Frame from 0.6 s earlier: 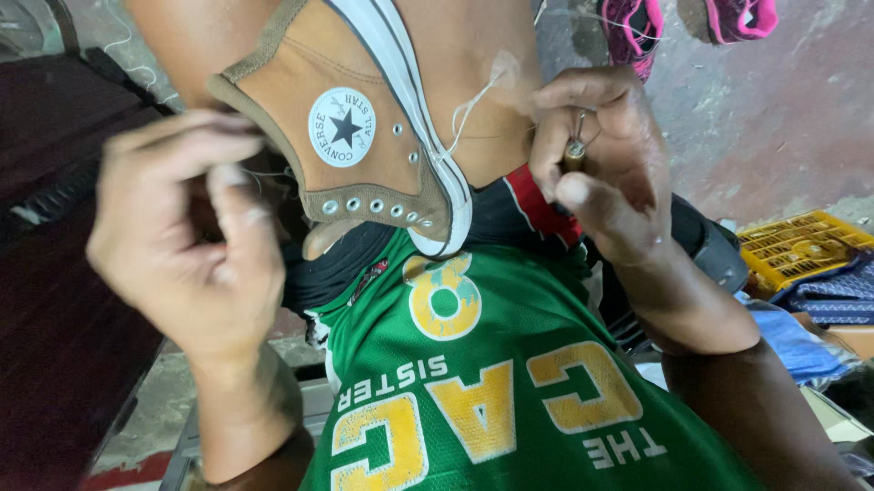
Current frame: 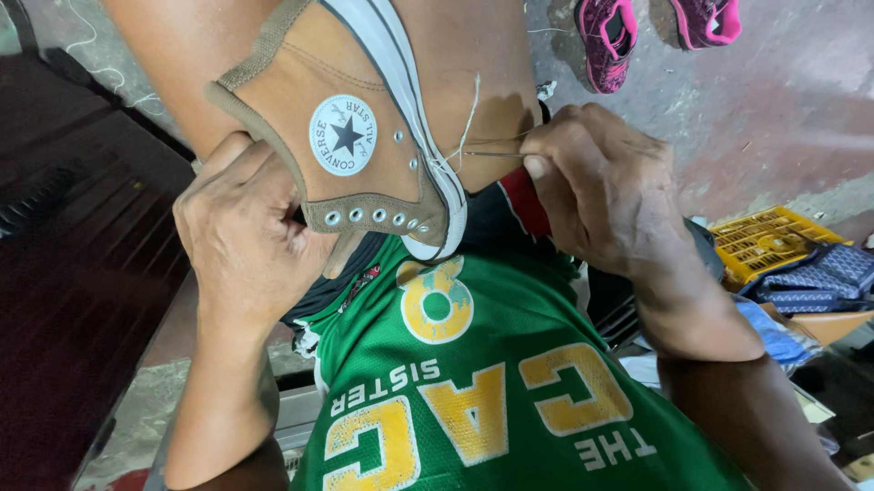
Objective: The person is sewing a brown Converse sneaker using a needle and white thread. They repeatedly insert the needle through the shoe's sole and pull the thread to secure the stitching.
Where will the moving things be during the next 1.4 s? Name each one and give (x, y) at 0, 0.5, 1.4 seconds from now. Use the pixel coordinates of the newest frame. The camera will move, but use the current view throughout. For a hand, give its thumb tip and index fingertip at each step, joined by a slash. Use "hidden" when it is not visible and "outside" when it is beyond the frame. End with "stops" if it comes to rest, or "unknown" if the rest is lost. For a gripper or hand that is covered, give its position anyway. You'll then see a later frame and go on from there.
white thread: (467, 125) (453, 150) (467, 170)
left hand: (360, 192)/(314, 188) (350, 187)/(308, 188) (283, 166)/(261, 154)
right hand: (536, 153)/(537, 148) (474, 183)/(467, 130) (471, 232)/(491, 98)

